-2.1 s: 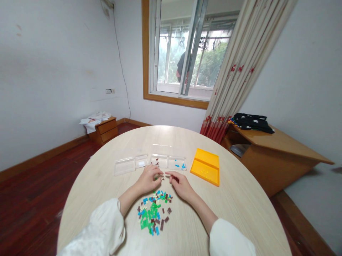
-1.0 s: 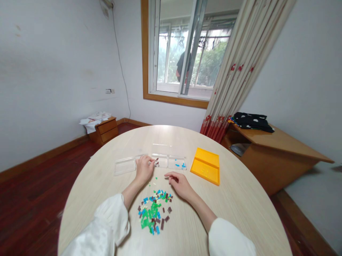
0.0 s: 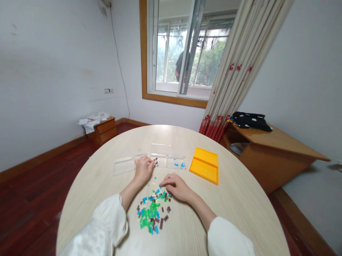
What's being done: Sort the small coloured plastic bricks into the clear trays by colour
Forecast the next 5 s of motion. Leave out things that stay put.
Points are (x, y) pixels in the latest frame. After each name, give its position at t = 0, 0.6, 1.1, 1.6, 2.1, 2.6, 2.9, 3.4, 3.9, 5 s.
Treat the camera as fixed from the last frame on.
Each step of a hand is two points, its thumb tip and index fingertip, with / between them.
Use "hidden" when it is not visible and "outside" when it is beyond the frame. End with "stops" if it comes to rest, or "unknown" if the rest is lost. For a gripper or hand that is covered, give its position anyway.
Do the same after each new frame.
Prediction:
small blue brick: (160, 188) (161, 180) (163, 184) (181, 162) (181, 164) hidden hidden hidden hidden hidden
small blue brick: hidden (161, 187) (161, 187) (161, 187) (161, 187) (160, 187) (162, 187) (172, 171) (178, 167) hidden
left hand: (153, 161)/(153, 165) (153, 161)/(153, 164) (153, 161)/(153, 165) (157, 165)/(157, 168) (158, 166)/(156, 172) stops
right hand: (168, 187)/(159, 188) (169, 182)/(158, 180) (166, 183)/(161, 184) (182, 163)/(181, 163) (186, 161)/(186, 157) (165, 187)/(158, 188) (164, 187)/(161, 189) (172, 171)/(170, 172) (181, 164)/(182, 157) (171, 181)/(162, 180)

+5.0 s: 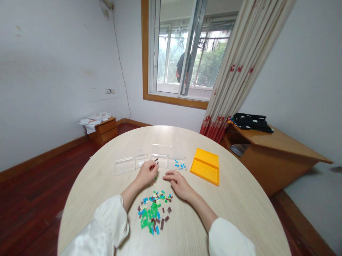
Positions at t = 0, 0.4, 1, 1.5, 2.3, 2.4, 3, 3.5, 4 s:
small brown brick: hidden (164, 176) (160, 167) (157, 163) hidden hidden hidden hidden hidden
small blue brick: hidden hidden hidden hidden (162, 193) (162, 193) hidden hidden (165, 179)
left hand: (157, 166)/(156, 172) (160, 176)/(163, 176) (158, 169)/(160, 169) (153, 162)/(151, 151) (154, 161)/(155, 162) (153, 161)/(156, 162) (154, 161)/(156, 161) (155, 165)/(158, 167) (155, 165)/(157, 168)
right hand: (172, 181)/(162, 180) (172, 182)/(163, 182) (174, 183)/(163, 180) (173, 185)/(163, 181) (172, 190)/(162, 194) (172, 189)/(162, 194) (171, 188)/(160, 188) (171, 182)/(161, 182) (172, 182)/(162, 182)

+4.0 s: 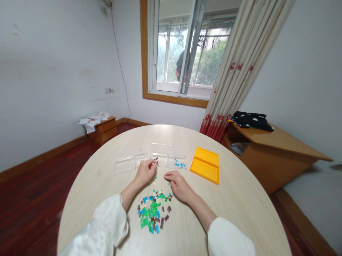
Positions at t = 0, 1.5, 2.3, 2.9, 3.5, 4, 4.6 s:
small blue brick: (165, 178) (182, 165) hidden hidden hidden hidden hidden
small blue brick: (170, 194) (170, 194) (170, 194) (170, 194) (158, 177) (157, 178) (167, 178)
left hand: (155, 164)/(157, 167) (155, 164)/(157, 167) (155, 164)/(157, 167) (155, 164)/(157, 168) (155, 163)/(157, 166) (150, 161)/(154, 161) (149, 162)/(153, 162)
right hand: (172, 181)/(162, 181) (185, 169)/(182, 157) (175, 182)/(169, 187) (174, 189)/(171, 198) (175, 182)/(172, 188) (162, 184)/(157, 177) (169, 179)/(167, 181)

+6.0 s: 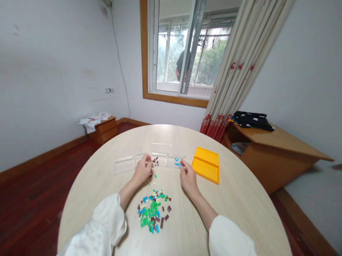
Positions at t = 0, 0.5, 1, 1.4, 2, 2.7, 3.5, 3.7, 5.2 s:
small brown brick: hidden hidden hidden (167, 173) (168, 175) (166, 174) (155, 161) (155, 161) hidden
left hand: (151, 163)/(151, 161) (153, 165)/(152, 164) (153, 165)/(151, 163) (150, 162)/(150, 161) (157, 169)/(158, 170) (168, 176)/(167, 178) (154, 161)/(154, 164) (153, 160)/(152, 165) (152, 160)/(149, 169)
right hand: (182, 167)/(179, 160) (181, 167)/(176, 164) (181, 168)/(176, 166) (181, 168)/(176, 165) (172, 177)/(167, 176) (167, 174)/(168, 165) (167, 174)/(167, 165) (167, 174)/(167, 165) (171, 187)/(161, 190)

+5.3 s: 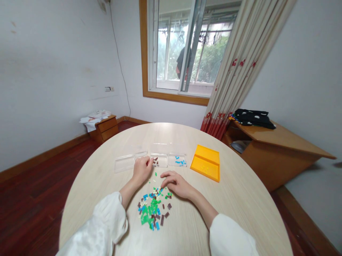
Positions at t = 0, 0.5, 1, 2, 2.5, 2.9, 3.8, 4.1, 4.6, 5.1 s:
small brown brick: hidden hidden hidden hidden (162, 184) (163, 181) (167, 175) (168, 175) (165, 171) (157, 159)
left hand: (152, 158)/(150, 167) (153, 158)/(149, 168) (152, 158)/(150, 168) (152, 158)/(150, 167) (152, 158)/(149, 168) (152, 159)/(149, 168) (165, 178)/(166, 178) (170, 178)/(167, 179) (164, 170)/(163, 171) (154, 161)/(155, 162)
right hand: (171, 186)/(161, 189) (169, 187)/(160, 190) (171, 186)/(162, 191) (172, 185)/(164, 190) (172, 184)/(163, 187) (171, 182)/(161, 183) (170, 177)/(168, 176) (167, 175)/(170, 174) (166, 175)/(168, 174) (166, 177)/(167, 175)

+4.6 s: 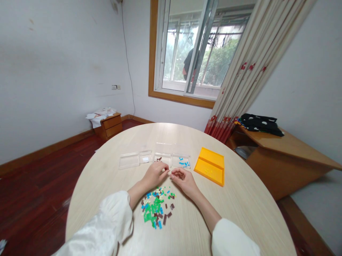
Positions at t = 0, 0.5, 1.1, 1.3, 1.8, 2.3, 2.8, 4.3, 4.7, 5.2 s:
small brown brick: (168, 171) (161, 158) (160, 159) (161, 159) (160, 159) hidden hidden hidden hidden hidden
left hand: (167, 169)/(167, 171) (157, 161)/(158, 161) (159, 161)/(159, 163) (159, 161)/(159, 163) (159, 159)/(158, 163) (159, 158)/(156, 165) stops
right hand: (170, 175)/(172, 174) (170, 177)/(171, 176) (169, 183)/(168, 184) (169, 183)/(168, 184) (170, 185)/(168, 185) (177, 187)/(169, 187) (177, 187)/(171, 191) (175, 189)/(169, 195) (174, 187)/(168, 189) (169, 187)/(167, 188)

